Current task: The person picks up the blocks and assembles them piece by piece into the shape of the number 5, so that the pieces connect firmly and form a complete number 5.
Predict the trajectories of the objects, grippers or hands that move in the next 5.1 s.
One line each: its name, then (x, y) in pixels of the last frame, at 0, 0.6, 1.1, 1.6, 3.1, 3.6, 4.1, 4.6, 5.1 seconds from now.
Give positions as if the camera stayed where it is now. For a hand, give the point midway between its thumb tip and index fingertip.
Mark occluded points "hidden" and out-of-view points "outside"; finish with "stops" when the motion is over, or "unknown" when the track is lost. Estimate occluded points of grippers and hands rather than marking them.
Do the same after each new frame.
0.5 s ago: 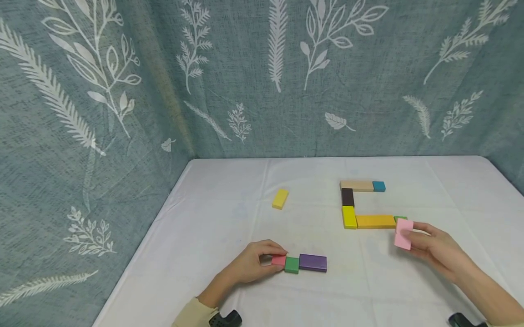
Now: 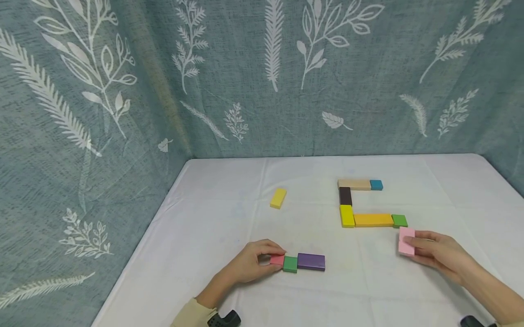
right hand: (395, 232) (394, 232) (393, 231) (393, 231) (394, 231) (404, 213) (389, 203) (363, 194) (339, 193)

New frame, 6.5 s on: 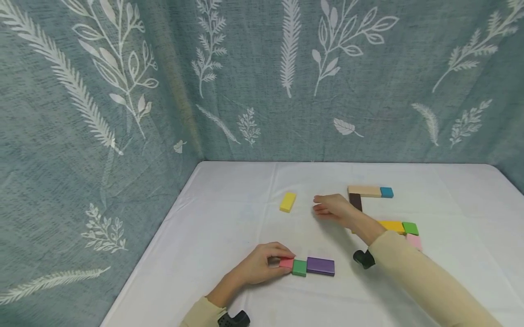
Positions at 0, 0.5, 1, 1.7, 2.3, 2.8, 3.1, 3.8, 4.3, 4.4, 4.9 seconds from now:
pale yellow rectangular block: (287, 202) (287, 202) (287, 202) (284, 203) (282, 204) (280, 206) (279, 207) (281, 211) (295, 207) (298, 206) (312, 207)
right hand: (303, 199) (293, 195) (288, 192) (277, 193) (271, 200) (270, 204) (267, 206) (271, 208) (284, 202) (287, 203) (297, 205)

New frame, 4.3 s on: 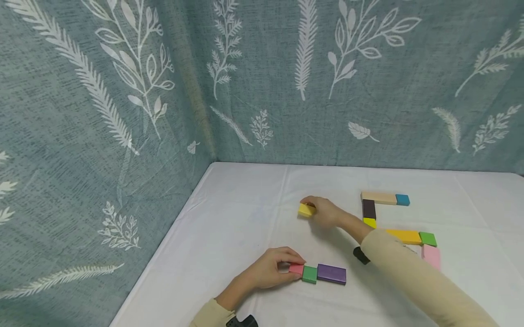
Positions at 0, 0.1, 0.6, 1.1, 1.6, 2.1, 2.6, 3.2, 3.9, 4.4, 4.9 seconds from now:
pale yellow rectangular block: (306, 211) (309, 210) (325, 211) (335, 211) (348, 210) (372, 212) (396, 221) (415, 241) (433, 271) (433, 284) (432, 285)
right hand: (296, 206) (298, 206) (309, 209) (317, 206) (331, 201) (356, 202) (382, 211) (400, 232) (421, 260) (422, 275) (421, 275)

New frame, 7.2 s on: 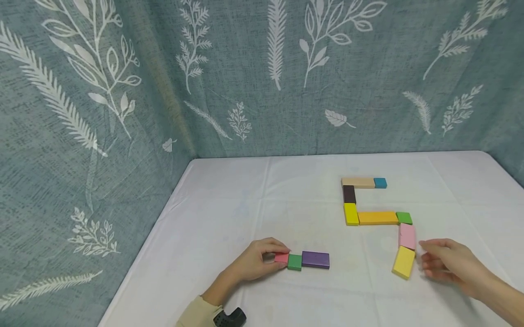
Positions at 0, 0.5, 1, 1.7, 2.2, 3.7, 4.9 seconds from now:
purple rectangular block: (316, 260) (316, 260) (316, 260) (316, 260) (316, 260) (317, 255) (350, 253)
right hand: (406, 241) (401, 223) (372, 218) (331, 226) (308, 236) (299, 255) (326, 248)

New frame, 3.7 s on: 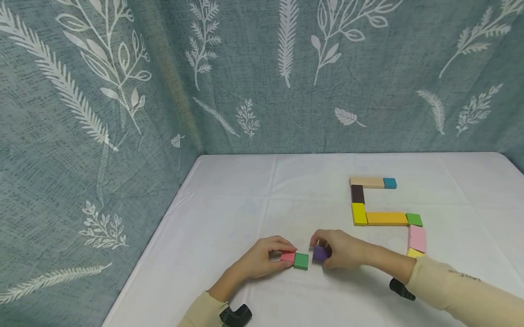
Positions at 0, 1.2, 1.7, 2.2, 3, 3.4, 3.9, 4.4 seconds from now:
purple rectangular block: (323, 255) (358, 254) (372, 272) (385, 279) (392, 284) (393, 285) (396, 289) (399, 291)
right hand: (305, 254) (333, 249) (345, 265) (356, 272) (363, 277) (364, 277) (369, 280) (373, 281)

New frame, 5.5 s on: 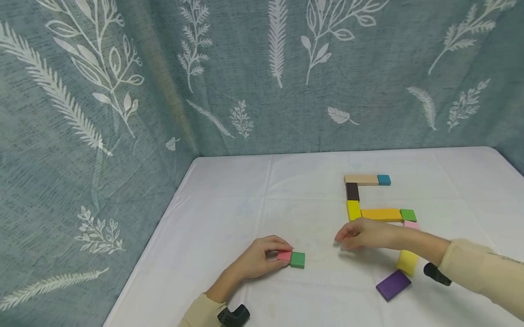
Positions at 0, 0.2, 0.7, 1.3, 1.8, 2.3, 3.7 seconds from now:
small green square block: (298, 260) (298, 260) (298, 260) (296, 259) (299, 257) (306, 253) (355, 284)
small coral pink block: (284, 256) (285, 256) (284, 257) (283, 256) (283, 256) (283, 256) (314, 268)
left hand: (279, 253) (279, 254) (279, 254) (278, 253) (278, 253) (277, 253) (307, 266)
right hand: (326, 242) (314, 238) (290, 244) (281, 255) (284, 256) (288, 253) (336, 279)

